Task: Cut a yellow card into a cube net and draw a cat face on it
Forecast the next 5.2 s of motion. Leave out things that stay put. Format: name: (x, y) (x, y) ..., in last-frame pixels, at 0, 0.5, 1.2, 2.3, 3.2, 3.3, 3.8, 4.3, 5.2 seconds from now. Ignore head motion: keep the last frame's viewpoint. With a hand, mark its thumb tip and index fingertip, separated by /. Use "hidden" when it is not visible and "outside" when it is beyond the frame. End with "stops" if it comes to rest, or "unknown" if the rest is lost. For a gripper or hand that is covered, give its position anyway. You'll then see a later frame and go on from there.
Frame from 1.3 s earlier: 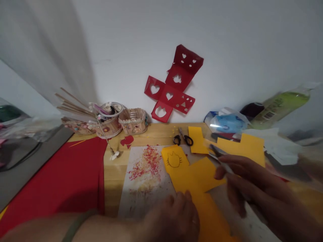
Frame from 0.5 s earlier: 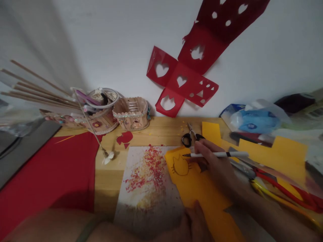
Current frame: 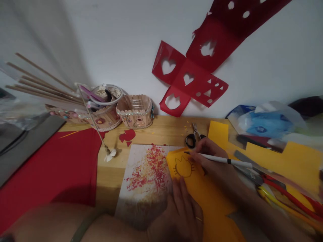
white pen with black band: (220, 159) (221, 161) (254, 198) (253, 198) (305, 199) (305, 201) (275, 216) (260, 205) (254, 200)
left hand: (194, 206)/(189, 193) (192, 206)/(187, 195) (194, 209)/(188, 194) (206, 224)/(196, 209) (203, 236)/(194, 212) (202, 240)/(196, 214) (194, 230)/(197, 216) (204, 232)/(197, 220) (194, 218)/(193, 218)
right hand: (189, 151)/(198, 154) (190, 151)/(202, 159) (209, 174)/(219, 189) (204, 177)/(218, 186) (256, 172)/(274, 190) (258, 170)/(279, 192) (230, 189)/(251, 208) (207, 185)/(221, 198) (206, 178)/(212, 194)

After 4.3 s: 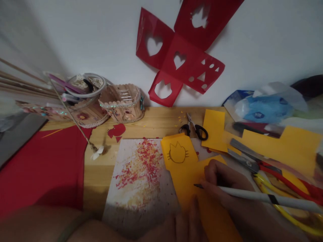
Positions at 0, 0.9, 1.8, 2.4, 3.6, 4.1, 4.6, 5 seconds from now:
yellow card cube net with cat face: (197, 190) (197, 190) (197, 190) (197, 190) (197, 190) (197, 190) (200, 191) (208, 190)
white pen with black band: (257, 196) (252, 190) (251, 187) (254, 185) (318, 183) (268, 192) (273, 195) (276, 181)
left hand: (198, 224)/(191, 212) (188, 209)/(187, 210) (195, 210)/(189, 211) (192, 212)/(189, 201) (188, 212)/(198, 207) (187, 215)/(201, 209) (195, 222)/(204, 208) (179, 204)/(188, 195)
right hand: (201, 177)/(216, 190) (200, 170)/(206, 185) (199, 175)/(216, 183) (204, 167)/(218, 180) outside/(296, 165) (244, 169)/(234, 166) (232, 168)/(234, 169) (244, 158)/(250, 160)

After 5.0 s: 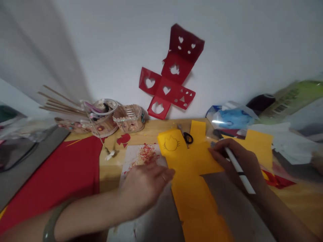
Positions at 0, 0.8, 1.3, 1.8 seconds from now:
yellow card cube net with cat face: (190, 176) (176, 166) (172, 174) (169, 167)
white pen with black band: (238, 168) (245, 182) (199, 193) (192, 179)
left hand: (167, 178)/(174, 176) (169, 153)/(172, 147) (156, 145)/(165, 149) (152, 139)/(164, 137)
right hand: (211, 151)/(215, 152) (218, 156)/(213, 153) (198, 168)/(184, 161) (254, 186)/(234, 172)

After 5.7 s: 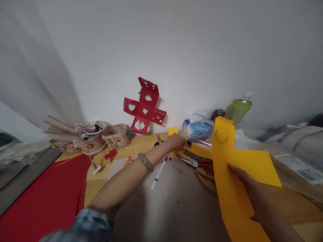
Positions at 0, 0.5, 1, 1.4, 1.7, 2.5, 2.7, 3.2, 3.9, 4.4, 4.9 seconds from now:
yellow card cube net with cat face: (234, 178) (222, 180) (212, 189) (171, 215) (171, 218) (175, 217) (176, 219) stops
small yellow card square: hidden hidden (169, 167) (138, 224) (140, 218) (144, 205) (147, 209) stops
right hand: (230, 166)/(223, 169) (220, 167)/(216, 170) (207, 172)/(202, 175) (172, 199)/(172, 212) (182, 197)/(195, 167) (173, 236)/(166, 222) (173, 237)/(165, 223) (173, 237)/(166, 223) (173, 235)/(166, 222) (174, 235)/(161, 225) (175, 234)/(162, 227)

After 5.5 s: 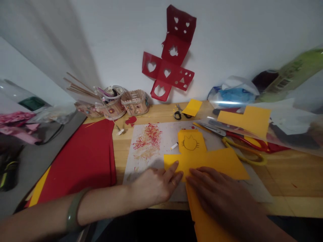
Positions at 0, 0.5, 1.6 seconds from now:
yellow card cube net with cat face: (203, 177) (200, 169) (201, 168)
small yellow card square: (174, 167) (173, 158) (173, 157)
left hand: (170, 181)/(180, 173) (170, 168)/(178, 161) (172, 169)/(179, 162)
right hand: (204, 187)/(188, 179) (198, 176)/(187, 168) (196, 169)/(187, 165)

